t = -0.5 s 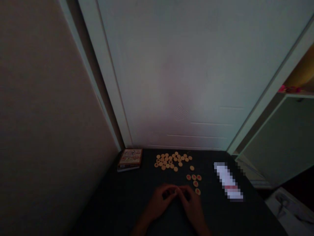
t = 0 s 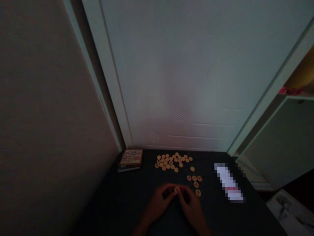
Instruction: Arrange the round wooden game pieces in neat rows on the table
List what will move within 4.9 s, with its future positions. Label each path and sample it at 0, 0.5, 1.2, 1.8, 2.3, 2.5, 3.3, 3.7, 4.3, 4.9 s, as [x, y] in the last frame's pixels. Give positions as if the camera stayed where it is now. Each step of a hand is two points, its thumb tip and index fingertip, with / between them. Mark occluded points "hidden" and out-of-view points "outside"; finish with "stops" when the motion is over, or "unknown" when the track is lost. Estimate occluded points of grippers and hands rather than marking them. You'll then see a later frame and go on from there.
round wooden piece with red character: [177, 189] [177, 191] [177, 191] [178, 195] [189, 187] stops
round wooden piece with dark character: [157, 166] [157, 166] [157, 166] [157, 166] [157, 166] [157, 166] [157, 166] [157, 166] [157, 168] [173, 187]
left hand: [177, 192]/[179, 188] [178, 196]/[178, 190] [178, 194]/[180, 191] [179, 197]/[180, 192] [188, 189]/[189, 187] [189, 188]/[190, 186] [190, 188]/[190, 184] [181, 180]/[182, 180] [157, 170]/[159, 168] [176, 190]/[175, 185]
right hand: [178, 191]/[176, 189] [179, 191]/[177, 192] [178, 191]/[176, 191] [182, 192]/[177, 191] [205, 190]/[199, 184] [205, 194]/[197, 185] [203, 194]/[195, 185] [205, 195]/[197, 185] [206, 196]/[199, 186] [189, 200]/[184, 194]

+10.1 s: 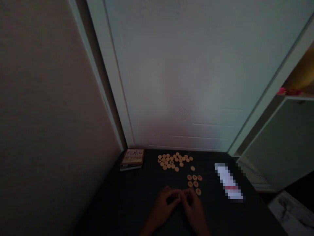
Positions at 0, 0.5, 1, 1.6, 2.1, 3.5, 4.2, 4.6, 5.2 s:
round wooden piece with dark character: [180, 196] [180, 195] [180, 194] [179, 195] [179, 193] [191, 192] stops
left hand: [181, 200]/[182, 193] [180, 199]/[182, 193] [180, 198]/[182, 193] [182, 199]/[183, 194] [180, 196]/[182, 192] [191, 195]/[193, 193] [188, 196]/[191, 192] [170, 176]/[173, 174] [163, 170]/[165, 169]
right hand: [182, 193]/[180, 196] [183, 192]/[180, 195] [180, 193]/[180, 195] [182, 192]/[181, 196] [183, 198]/[180, 195] [200, 199]/[197, 193] [200, 198]/[198, 193] [201, 197]/[199, 193] [201, 176]/[199, 172]

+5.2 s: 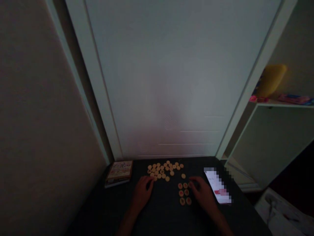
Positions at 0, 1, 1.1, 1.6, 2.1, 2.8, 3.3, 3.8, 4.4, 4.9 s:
round wooden piece with dark character: [182, 166] [177, 169] [171, 180] [169, 206] [167, 208] [168, 208] [168, 211] [168, 208] [169, 211] [170, 211]
left hand: [153, 182]/[156, 181] [153, 183]/[155, 182] [155, 184]/[157, 182] [167, 207]/[168, 204] [167, 212]/[169, 206] [165, 210]/[168, 204] [168, 215]/[170, 207] [169, 212]/[169, 204] [170, 217]/[171, 209] [170, 214]/[171, 206]
right hand: [192, 184]/[190, 180] [178, 173]/[174, 171] [175, 182]/[170, 180] [171, 208]/[168, 202] [168, 211]/[166, 205] [169, 210]/[167, 208] [169, 208]/[169, 213] [170, 208]/[168, 209] [170, 209]/[171, 213] [172, 208]/[170, 213]

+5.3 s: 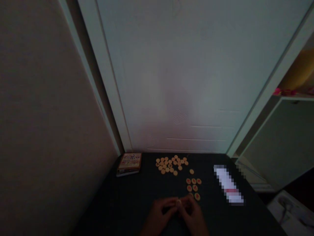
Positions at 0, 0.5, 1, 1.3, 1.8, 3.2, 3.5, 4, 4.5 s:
round wooden piece with dark character: [179, 203] [178, 203] [175, 202] [174, 197] [183, 180] stops
round wooden piece with red character: [172, 170] [172, 170] [172, 170] [172, 170] [172, 170] [171, 174] [166, 190] [180, 199] [180, 200]
left hand: [178, 207]/[180, 200] [179, 206]/[180, 201] [176, 204]/[177, 202] [176, 197]/[177, 197] [184, 180]/[186, 181] [170, 181]/[173, 176] [167, 193]/[169, 188] [180, 198]/[182, 196] [181, 200]/[182, 199]
right hand: [178, 202]/[179, 205] [181, 200]/[179, 206] [177, 203]/[176, 204] [182, 201]/[181, 201] [209, 189]/[207, 188] [208, 191]/[206, 190] [208, 191]/[207, 190] [182, 206]/[179, 197] [182, 204]/[179, 201]

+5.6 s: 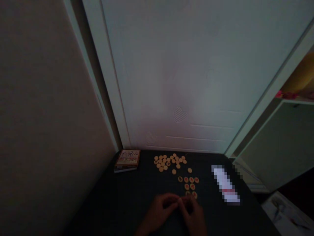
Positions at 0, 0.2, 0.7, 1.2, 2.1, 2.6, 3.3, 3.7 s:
round wooden piece with red character: [179, 201] [179, 200] [178, 198] [180, 200] [180, 200] [180, 200] [178, 195] [180, 187]
left hand: [179, 204]/[181, 199] [179, 204]/[181, 200] [177, 199]/[179, 197] [180, 204]/[181, 199] [179, 204]/[182, 198] [179, 205]/[182, 200] [179, 200]/[181, 194] [180, 192]/[183, 187]
right hand: [179, 199]/[179, 202] [180, 200]/[179, 203] [178, 201]/[178, 201] [180, 199]/[180, 203] [180, 199]/[181, 203] [181, 200]/[180, 199] [186, 198]/[186, 191] [200, 187]/[198, 183]

